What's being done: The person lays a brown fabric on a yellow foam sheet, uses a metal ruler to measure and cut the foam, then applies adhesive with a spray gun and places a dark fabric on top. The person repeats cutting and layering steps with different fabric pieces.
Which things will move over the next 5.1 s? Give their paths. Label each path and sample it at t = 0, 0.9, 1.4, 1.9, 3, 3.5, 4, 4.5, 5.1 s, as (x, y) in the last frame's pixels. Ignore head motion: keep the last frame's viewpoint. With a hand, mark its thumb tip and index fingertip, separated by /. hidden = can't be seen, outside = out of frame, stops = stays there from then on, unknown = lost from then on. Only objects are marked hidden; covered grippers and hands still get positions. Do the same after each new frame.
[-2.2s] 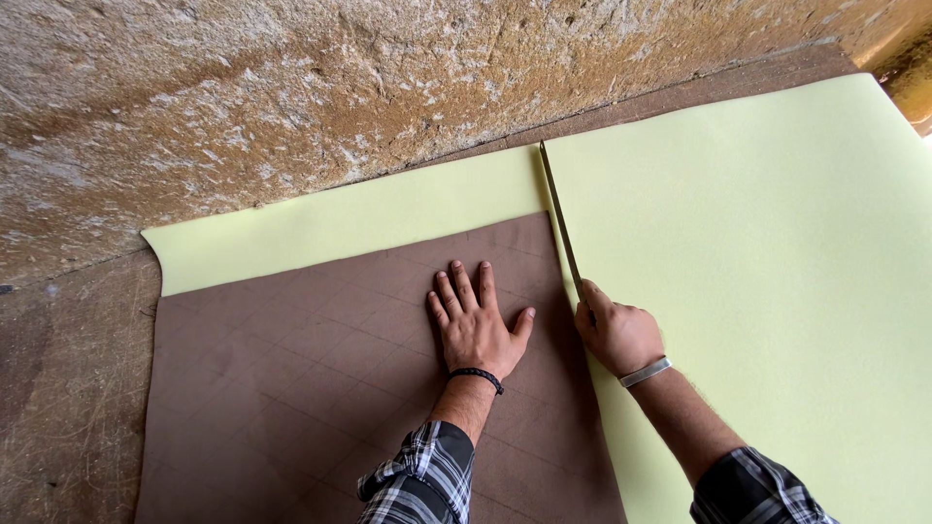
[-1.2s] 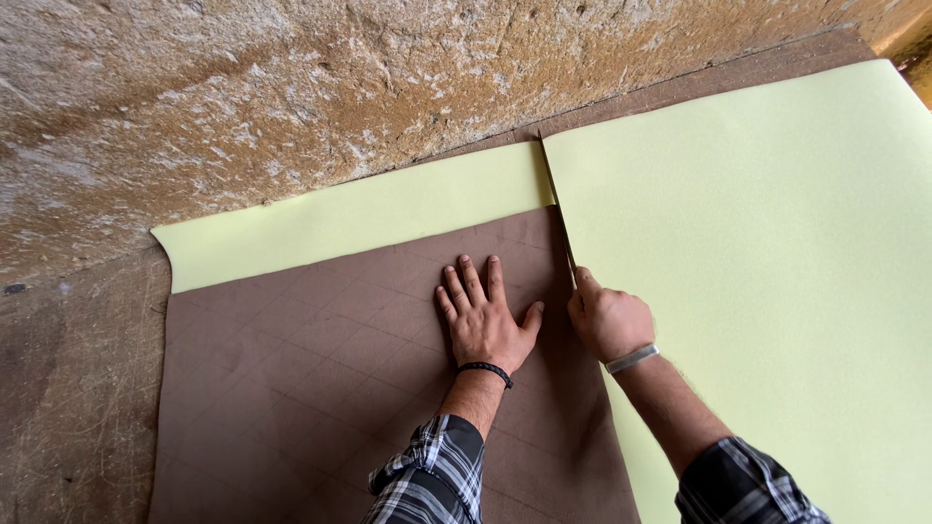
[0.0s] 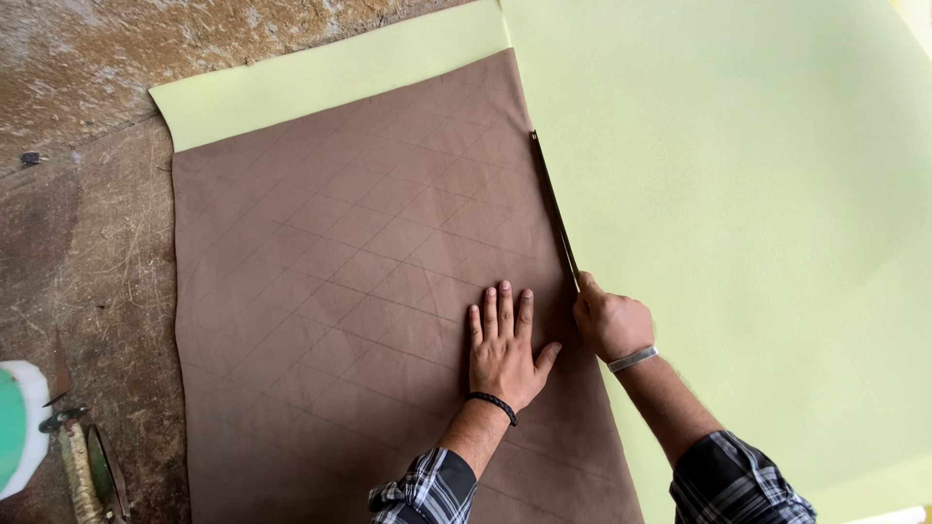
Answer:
long flat metal blade: (558, 214) (607, 472) (614, 483) (604, 474) (662, 515) (869, 435) outside (911, 378) (645, 309)
brown fabric with diamond markings: (386, 313) (386, 313) (386, 313) (386, 313) (386, 313) (386, 313) (386, 313) (384, 320) (405, 379)
large pale yellow foam sheet: (743, 218) (743, 218) (743, 218) (743, 218) (743, 218) (769, 236) (867, 200) (795, 201) (754, 240)
left hand: (556, 344)/(524, 288) (540, 522)/(518, 463) outside/(516, 482) outside/(515, 478) outside/(508, 489) outside/(500, 516) outside/(510, 523) outside/(527, 518) outside
right hand: (580, 295)/(582, 272) outside outside outside outside (754, 452)/(764, 454) (923, 416)/(928, 414) (830, 448)/(829, 433) (617, 353)/(610, 345)

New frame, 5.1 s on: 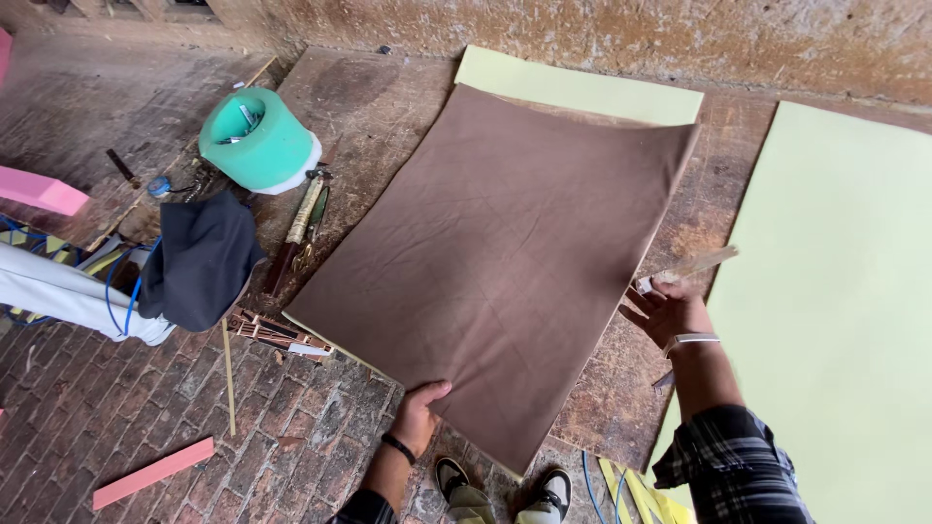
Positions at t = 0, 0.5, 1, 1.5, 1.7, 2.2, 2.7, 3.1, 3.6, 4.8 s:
long flat metal blade: (689, 269) (737, 166) (664, 335) (535, 360) (543, 354) (519, 327) (516, 279) (581, 262) (627, 300) (627, 300)
brown fabric with diamond markings: (495, 255) (525, 264) (533, 214) (508, 246) (518, 247) (532, 246) (511, 249) (529, 249) (594, 266) (541, 234)
dark grey fabric piece: (201, 262) (201, 262) (201, 262) (201, 262) (201, 262) (201, 262) (201, 262) (201, 262) (201, 262) (82, 195)
scissors with brass handles: (315, 221) (315, 221) (315, 221) (315, 221) (315, 221) (321, 198) (310, 197) stops
left hand: (443, 383)/(454, 382) (407, 356)/(407, 330) (349, 245)/(350, 232) (350, 244)/(348, 237) (344, 244)/(340, 239) (328, 230)/(337, 216) (364, 242)/(352, 234) (387, 258)/(373, 244) (597, 305)/(602, 294) (252, 282)/(205, 268)
right hand: (653, 284)/(650, 286) (653, 252)/(655, 251) (631, 319)/(632, 325) (514, 384)/(515, 387) (519, 389)/(521, 391) (515, 393)/(514, 394) (518, 358)/(519, 355) (596, 344)/(601, 341) (646, 342)/(661, 325) (381, 284)/(391, 271)

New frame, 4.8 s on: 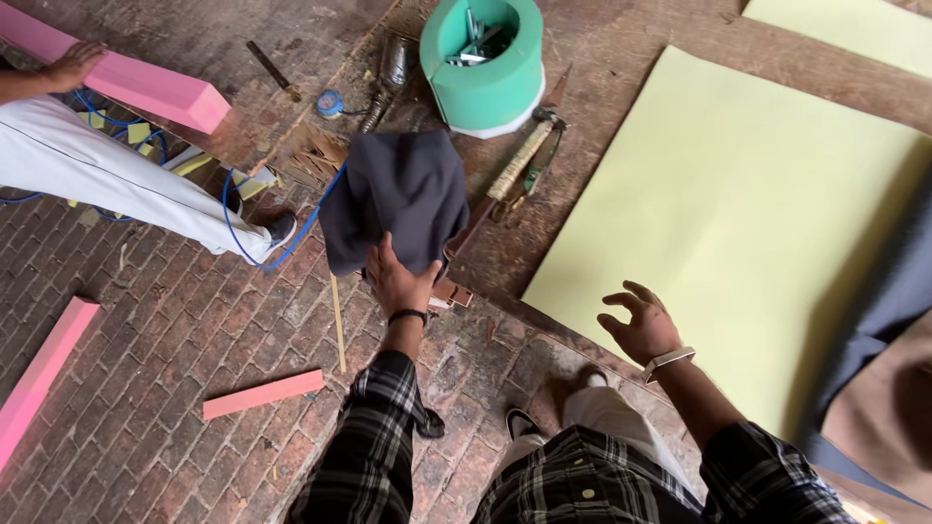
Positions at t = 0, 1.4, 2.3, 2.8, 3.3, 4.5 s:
dark grey fabric piece: (396, 201) (475, 190) (473, 195) (450, 206) stops
metal spray gun with blue hose: (384, 90) (382, 73) (353, 28) (457, 43) outside outside
left hand: (437, 265)/(389, 236) (402, 131)/(397, 133) (381, 115)/(372, 114) (459, 145)/(454, 138) (663, 403)/(656, 383) (744, 428)/(727, 428)
right hand: (599, 317)/(607, 300) (411, 214)/(436, 171) (410, 211)/(440, 168) (462, 157)/(492, 139) (854, 252)/(869, 248) outside

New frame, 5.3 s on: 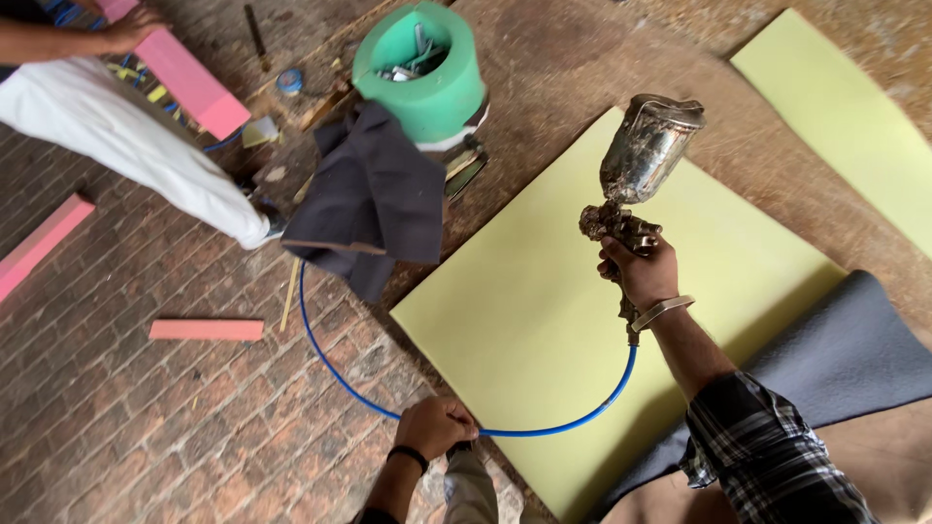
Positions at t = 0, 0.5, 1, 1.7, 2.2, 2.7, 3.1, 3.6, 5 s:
metal spray gun with blue hose: (626, 204) (512, 262) (584, 369) (828, 285) (655, 292) (624, 374) (728, 316) (798, 355) (345, 46)
left hand: (475, 432)/(467, 424) (442, 471)/(436, 453) (492, 469)/(491, 444) (526, 423)/(524, 410) (490, 448)/(491, 432) (510, 483)/(511, 466) (506, 445)/(504, 432) (526, 457)/(525, 442) (269, 147)/(269, 116)
right hand: (609, 237)/(612, 232) (511, 302)/(512, 295) (592, 410)/(586, 397) (782, 316)/(794, 307) (647, 330)/(649, 308) (630, 414)/(628, 380) (696, 361)/(713, 330) (753, 390)/(781, 368) (316, 76)/(346, 51)

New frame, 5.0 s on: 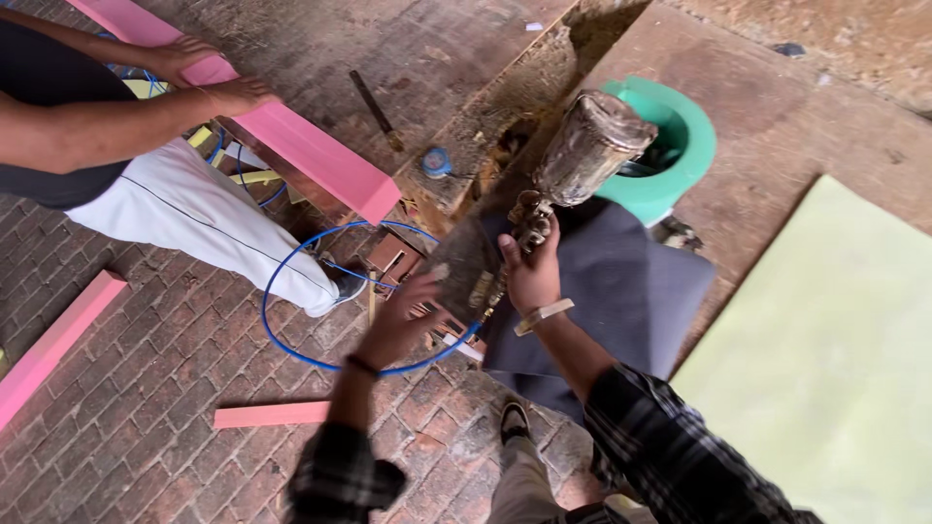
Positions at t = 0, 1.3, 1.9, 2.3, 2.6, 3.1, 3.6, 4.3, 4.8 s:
brown fabric with diamond markings: outside outside outside outside outside outside outside outside (862, 495)
left hand: (446, 326)/(435, 278) (595, 274)/(590, 253) outside outside outside outside outside (618, 450)/(633, 439) (571, 406)/(565, 396)
right hand: (508, 237)/(546, 207) (764, 448)/(763, 446) outside outside outside outside outside outside outside

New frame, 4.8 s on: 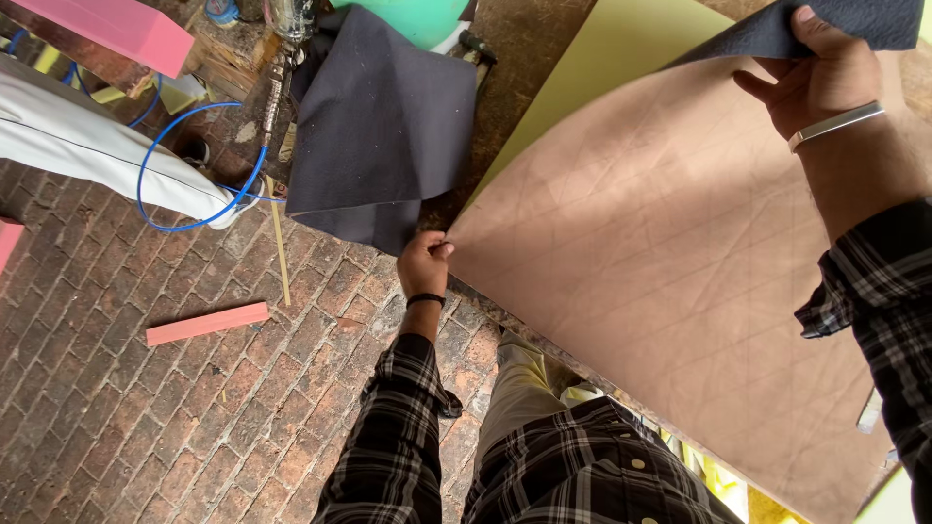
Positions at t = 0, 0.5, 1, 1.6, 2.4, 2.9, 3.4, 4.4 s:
long flat metal blade: (871, 410) (871, 410) (871, 410) (871, 410) (871, 410) (885, 369) (899, 330) outside
brown fabric with diamond markings: (684, 255) (685, 231) (731, 251) (768, 206) (719, 243) stops
left hand: (450, 247)/(443, 239) (483, 236)/(488, 216) (627, 206)/(633, 162) (687, 123)/(705, 81) (701, 10)/outside (707, 124)/(720, 76) (664, 176)/(673, 130) (648, 10)/outside
right hand: (803, 12)/(785, 9) (753, 23)/(735, 24) (750, 96)/(729, 90) (662, 36)/(732, 46) (759, 77)/(798, 51) (827, 77)/(878, 64) (831, 365)/(884, 374) (615, 57)/(648, 33)

